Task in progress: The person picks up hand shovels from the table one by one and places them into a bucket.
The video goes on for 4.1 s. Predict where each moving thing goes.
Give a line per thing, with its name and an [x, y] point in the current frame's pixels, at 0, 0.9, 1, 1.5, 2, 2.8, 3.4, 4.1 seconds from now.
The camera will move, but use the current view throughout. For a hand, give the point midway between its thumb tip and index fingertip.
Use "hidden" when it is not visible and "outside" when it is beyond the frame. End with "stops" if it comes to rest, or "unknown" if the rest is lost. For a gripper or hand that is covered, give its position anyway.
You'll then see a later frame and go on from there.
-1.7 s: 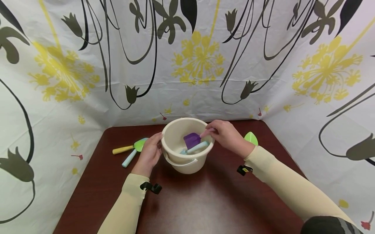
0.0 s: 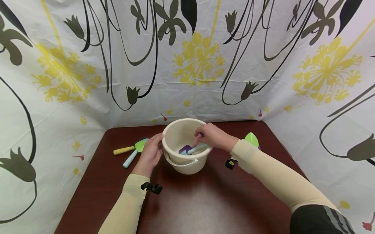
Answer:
right hand: [199, 140] [199, 147] [199, 147] [199, 147] [201, 145] [208, 128] [238, 136] [253, 156]

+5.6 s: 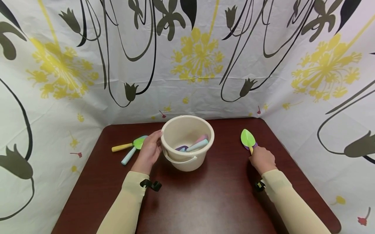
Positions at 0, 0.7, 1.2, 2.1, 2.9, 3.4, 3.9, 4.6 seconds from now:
green trowel with yellow handle: [251, 147] [251, 147] [253, 147] [253, 143] [251, 141] [249, 137] [246, 129] [239, 122]
purple pointed trowel with pink handle: [254, 148] [255, 147] [257, 146] [259, 142] stops
right hand: [257, 157] [259, 156] [260, 154] [265, 144] [264, 140] [264, 136] [263, 128] [258, 121]

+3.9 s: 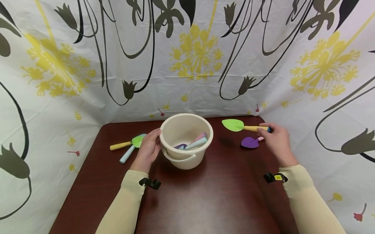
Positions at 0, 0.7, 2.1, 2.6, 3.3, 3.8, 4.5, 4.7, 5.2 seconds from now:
green trowel with yellow handle: [246, 127] [239, 121] [211, 120] [206, 121] [202, 125] [200, 128] [199, 131] [198, 132] [196, 134]
right hand: [262, 126] [257, 119] [228, 117] [220, 118] [213, 122] [211, 123] [207, 123] [205, 125] [201, 127]

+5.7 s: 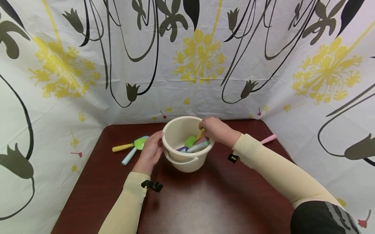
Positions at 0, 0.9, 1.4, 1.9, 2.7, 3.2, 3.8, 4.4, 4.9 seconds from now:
right hand: [205, 133] [201, 141] [201, 142] [200, 138] [243, 123] [269, 131] [275, 138] [276, 144] [271, 146]

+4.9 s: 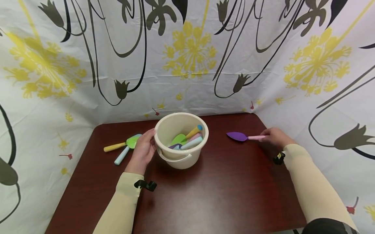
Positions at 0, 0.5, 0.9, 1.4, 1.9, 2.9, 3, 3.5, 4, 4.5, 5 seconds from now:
purple pointed trowel with pink handle: [247, 138] [245, 137] [245, 135] [244, 132] [241, 125] [230, 111] [228, 111] [214, 113] [200, 118] [193, 122] [189, 125]
right hand: [263, 140] [262, 136] [264, 133] [263, 130] [262, 121] [253, 106] [252, 105] [238, 105] [222, 108] [212, 112] [206, 112]

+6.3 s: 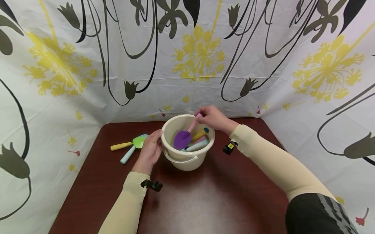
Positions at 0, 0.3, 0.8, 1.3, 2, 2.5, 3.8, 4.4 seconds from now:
right hand: [199, 118] [196, 118] [192, 120] [193, 122] [197, 130] [198, 133] [212, 124] [212, 124]

